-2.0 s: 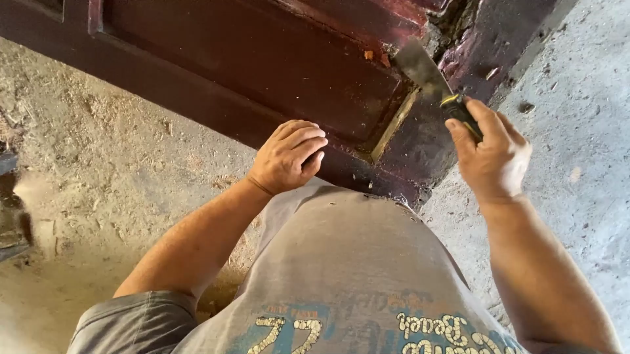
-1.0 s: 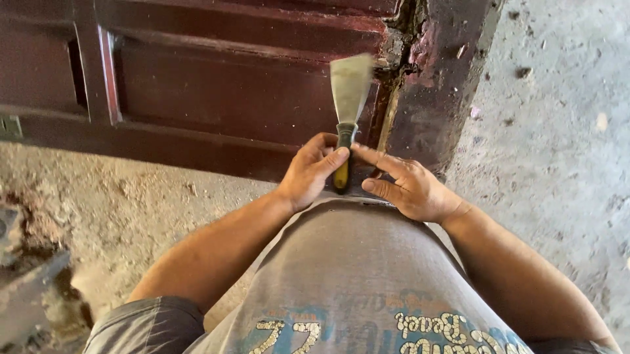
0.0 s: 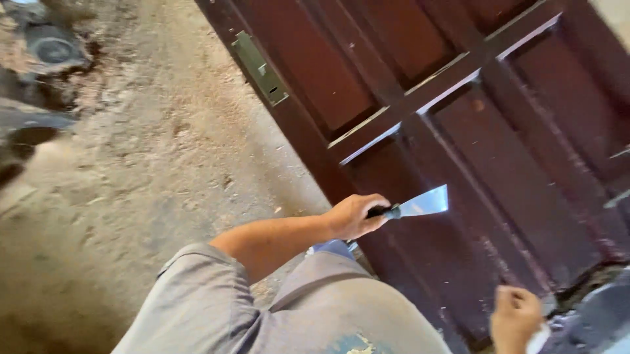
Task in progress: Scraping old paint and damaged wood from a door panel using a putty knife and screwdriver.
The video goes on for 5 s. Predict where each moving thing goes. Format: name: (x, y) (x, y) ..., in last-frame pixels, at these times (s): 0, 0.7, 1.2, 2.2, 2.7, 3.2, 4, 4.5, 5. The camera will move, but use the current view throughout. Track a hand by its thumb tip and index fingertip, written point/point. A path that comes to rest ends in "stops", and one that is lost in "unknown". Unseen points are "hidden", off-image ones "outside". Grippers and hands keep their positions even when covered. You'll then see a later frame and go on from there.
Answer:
putty knife with yellow and black handle: (402, 210) (404, 213) (414, 202) (417, 196) stops
metal screwdriver with socket T-handle: hidden outside outside outside hidden hidden (548, 351) (535, 331) (527, 307)
left hand: (384, 218)/(386, 209) (387, 220)/(393, 212) (401, 192)/(398, 183) (583, 213)/(572, 210) unknown
right hand: (505, 289)/(507, 292) (449, 317)/(450, 325) outside outside outside outside outside outside outside

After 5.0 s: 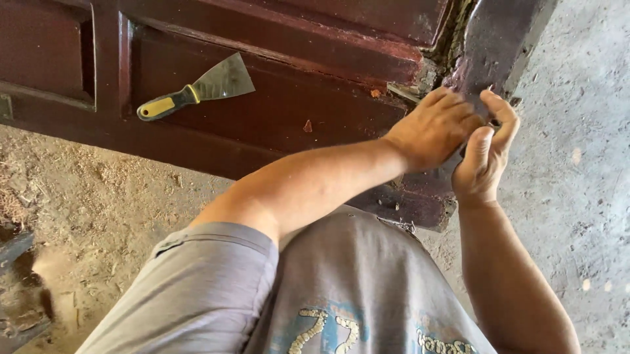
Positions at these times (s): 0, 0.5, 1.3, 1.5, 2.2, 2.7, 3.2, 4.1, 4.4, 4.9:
metal screwdriver with socket T-handle: (413, 97) (442, 119) (433, 105) (446, 133) (417, 183) (412, 205) (427, 171) (436, 96) (437, 90) (433, 104)
left hand: (470, 140)/(480, 131) (448, 134)/(475, 135) (450, 122)/(478, 115) (460, 140)/(484, 143) (395, 150)/(401, 142) (375, 93)/(372, 97) (342, 191)/(348, 190) (338, 187)/(341, 183) (348, 183)/(352, 175) (451, 124)/(463, 112)
right hand: (490, 130)/(488, 101) (604, 127)/(579, 87) (548, 73)/(526, 52) (548, 110)/(524, 113) (419, 193)/(416, 181) (417, 234)/(412, 226) (443, 206)/(425, 212) (459, 94)/(455, 115) (460, 85)/(464, 92) (458, 112)/(464, 84)

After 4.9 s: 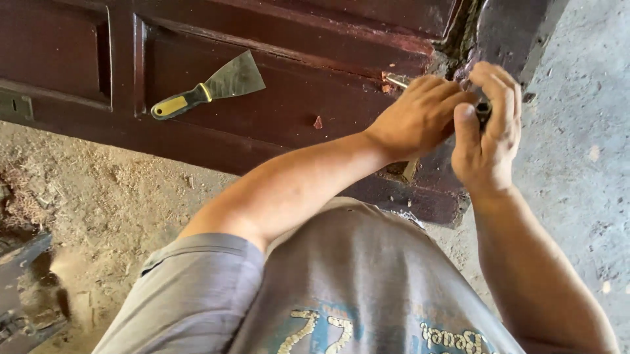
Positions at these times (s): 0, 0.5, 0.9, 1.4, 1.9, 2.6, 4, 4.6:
metal screwdriver with socket T-handle: (443, 98) (445, 103) (441, 106) (346, 160) (276, 178) stops
left hand: (461, 118)/(474, 104) (474, 110)/(482, 111) (463, 117)/(472, 117) (371, 175)/(377, 167) (305, 184)/(309, 176) (294, 190)/(302, 180) (297, 186)/(304, 178) (298, 186)/(304, 178)
right hand: (469, 103)/(475, 75) (587, 110)/(599, 108) (527, 85)/(487, 57) (417, 99)/(418, 83) (368, 94)/(365, 94) (376, 111)/(393, 86) (373, 113)/(379, 95) (383, 106)/(379, 94)

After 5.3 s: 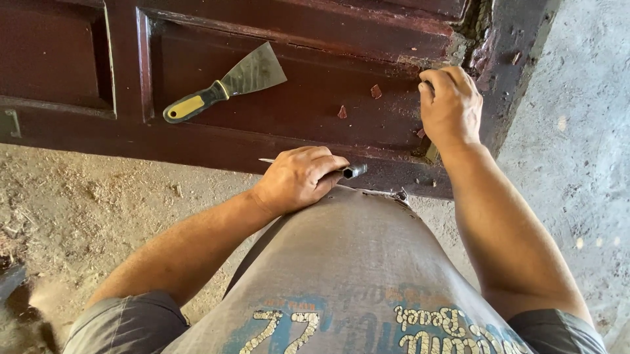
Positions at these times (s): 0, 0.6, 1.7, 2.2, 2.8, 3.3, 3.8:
metal screwdriver with socket T-handle: (313, 167) (311, 169) (308, 164) (298, 166) (302, 161) (301, 163) (294, 166)
triangular maroon paint chip: (342, 112) (342, 112) (342, 112) (342, 112) (342, 112) (342, 112) (370, 117)
squarish maroon paint chip: (376, 91) (376, 91) (376, 91) (375, 86) (447, 102) hidden hidden
left hand: (339, 175)/(344, 166) (339, 175)/(343, 165) (333, 172)/(340, 161) (324, 174)/(330, 162) (328, 168)/(331, 158) (326, 172)/(333, 160) (318, 172)/(325, 161)
right hand: (425, 84)/(426, 78) (455, 88)/(452, 89) (513, 106)/(530, 102) (380, 93)/(385, 82) (455, 102)/(454, 110) (367, 116)/(367, 106) (364, 118)/(371, 113)

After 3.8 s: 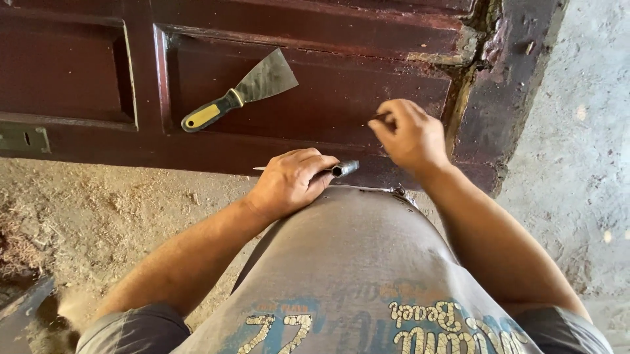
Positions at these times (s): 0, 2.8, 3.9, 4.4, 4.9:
metal screwdriver with socket T-handle: (307, 169) (556, 21) (456, 23) hidden hidden
left hand: (331, 174)/(338, 163) (573, 45)/(554, 34) outside/(466, 6) unknown
right hand: (374, 119)/(381, 113) (501, 153)/(534, 140) (503, 152)/(531, 139) (506, 151)/(539, 138) (503, 154)/(530, 141)

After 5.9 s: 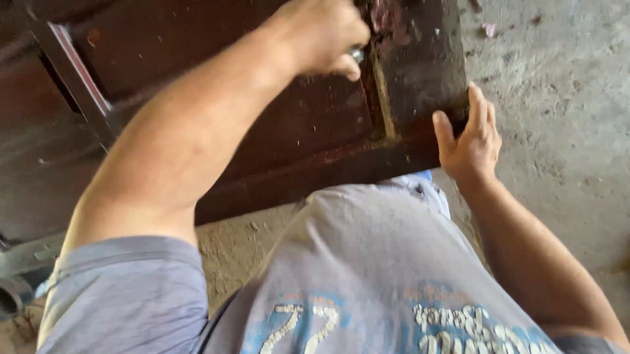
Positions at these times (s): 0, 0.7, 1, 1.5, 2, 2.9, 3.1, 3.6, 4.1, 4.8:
metal screwdriver with socket T-handle: (355, 55) (388, 33) (405, 58) (353, 55) (321, 52) (263, 142) (289, 136) (379, 87) (366, 60) (327, 53)
left hand: (352, 81)/(341, 53) (388, 30)/(399, 6) (390, 33)/(397, 45) unknown
right hand: (439, 117)/(471, 87) (438, 115)/(469, 87) (437, 115)/(469, 85) (435, 118)/(471, 87) (438, 121)/(471, 90) (316, 196)/(313, 130) (319, 166)/(317, 143) (415, 88)/(408, 76) (385, 46)/(393, 10) (331, 23)/(336, 10)

